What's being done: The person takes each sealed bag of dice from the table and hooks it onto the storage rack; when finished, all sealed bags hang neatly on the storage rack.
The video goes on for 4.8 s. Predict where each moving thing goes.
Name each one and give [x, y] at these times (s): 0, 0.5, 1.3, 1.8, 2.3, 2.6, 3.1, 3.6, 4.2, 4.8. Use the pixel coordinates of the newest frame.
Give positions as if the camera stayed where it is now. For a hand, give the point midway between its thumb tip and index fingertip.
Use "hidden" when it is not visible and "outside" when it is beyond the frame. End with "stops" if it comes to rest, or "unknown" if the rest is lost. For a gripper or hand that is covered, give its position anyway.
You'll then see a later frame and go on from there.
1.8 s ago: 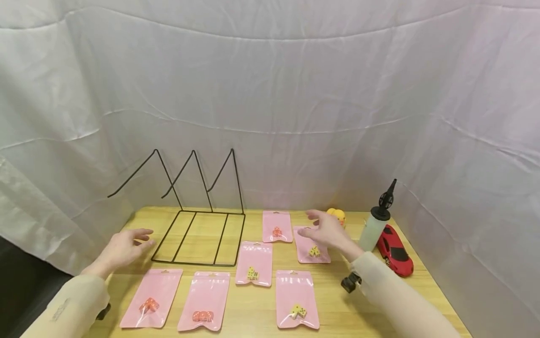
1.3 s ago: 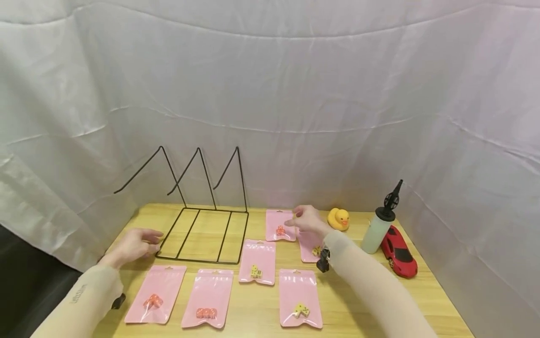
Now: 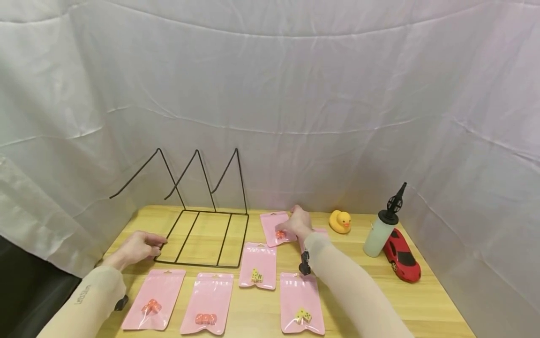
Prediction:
pink bag of red dice: [277, 229] [279, 226] [278, 218] [259, 219] [232, 228] [219, 225] [217, 220] [219, 211] [223, 201] [229, 183]
right hand: [285, 221] [290, 220] [289, 213] [273, 216] [251, 228] [238, 226] [234, 220] [235, 211] [240, 200] [244, 184]

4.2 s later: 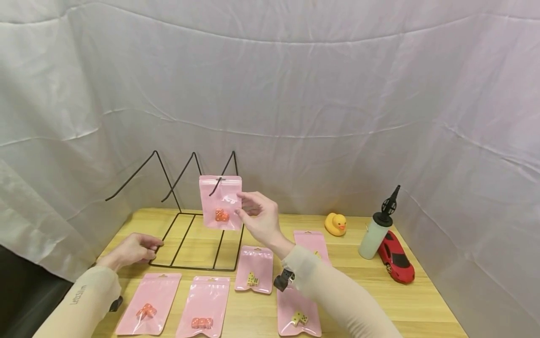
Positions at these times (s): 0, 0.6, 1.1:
pink bag of red dice: [221, 203] [226, 185] [231, 178]
right hand: [237, 202] [241, 186] [247, 179]

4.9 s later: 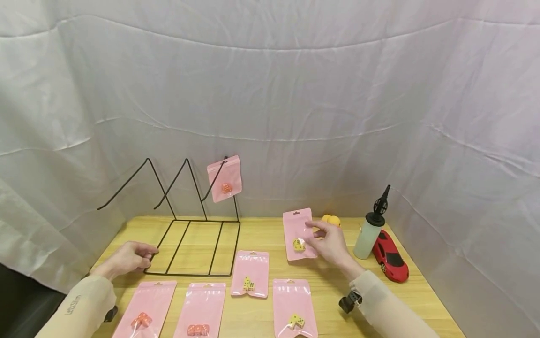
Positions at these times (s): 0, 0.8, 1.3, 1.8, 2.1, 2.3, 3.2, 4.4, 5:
pink bag of yellow dice: [300, 235] [284, 228] [270, 229] [249, 235] [235, 236] [224, 236] [208, 228] [214, 213] [217, 204]
right hand: [308, 231] [293, 227] [281, 229] [263, 234] [249, 234] [239, 234] [222, 225] [228, 210] [230, 203]

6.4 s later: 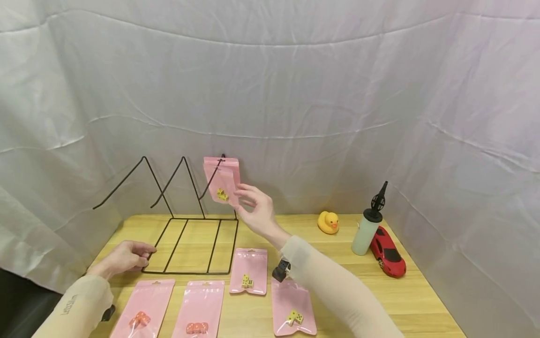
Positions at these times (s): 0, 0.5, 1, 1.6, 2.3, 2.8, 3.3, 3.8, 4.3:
pink bag of yellow dice: [293, 307] [293, 307] [293, 307] [293, 308] [298, 307] [296, 301] [289, 282] [271, 265] [232, 254]
right hand: [237, 200] [263, 242] [294, 282] [300, 294] [305, 288] [301, 277] [293, 269] [276, 253] [242, 244]

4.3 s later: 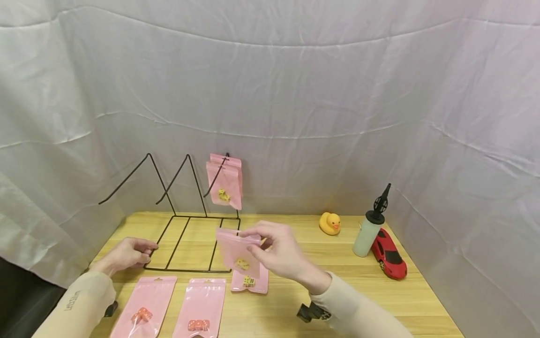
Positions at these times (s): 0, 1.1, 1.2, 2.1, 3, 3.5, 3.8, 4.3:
pink bag of yellow dice: [238, 253] [178, 236] [174, 235] [160, 226] [174, 203] [179, 192] [182, 187] [184, 181]
right hand: [245, 243] [190, 219] [185, 218] [172, 208] [187, 193] [191, 184] [194, 180] [192, 174]

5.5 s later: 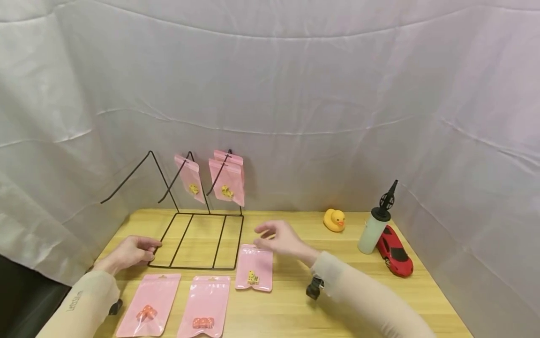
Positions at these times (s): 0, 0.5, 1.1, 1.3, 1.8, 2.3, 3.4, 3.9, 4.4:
pink bag of yellow dice: [255, 268] [256, 267] [259, 270] [259, 269] [259, 254] [243, 250] [185, 245] [167, 233] [160, 228]
right hand: [255, 237] [268, 252] [269, 251] [267, 250] [263, 242] [252, 234] [196, 230] [180, 218] [175, 214]

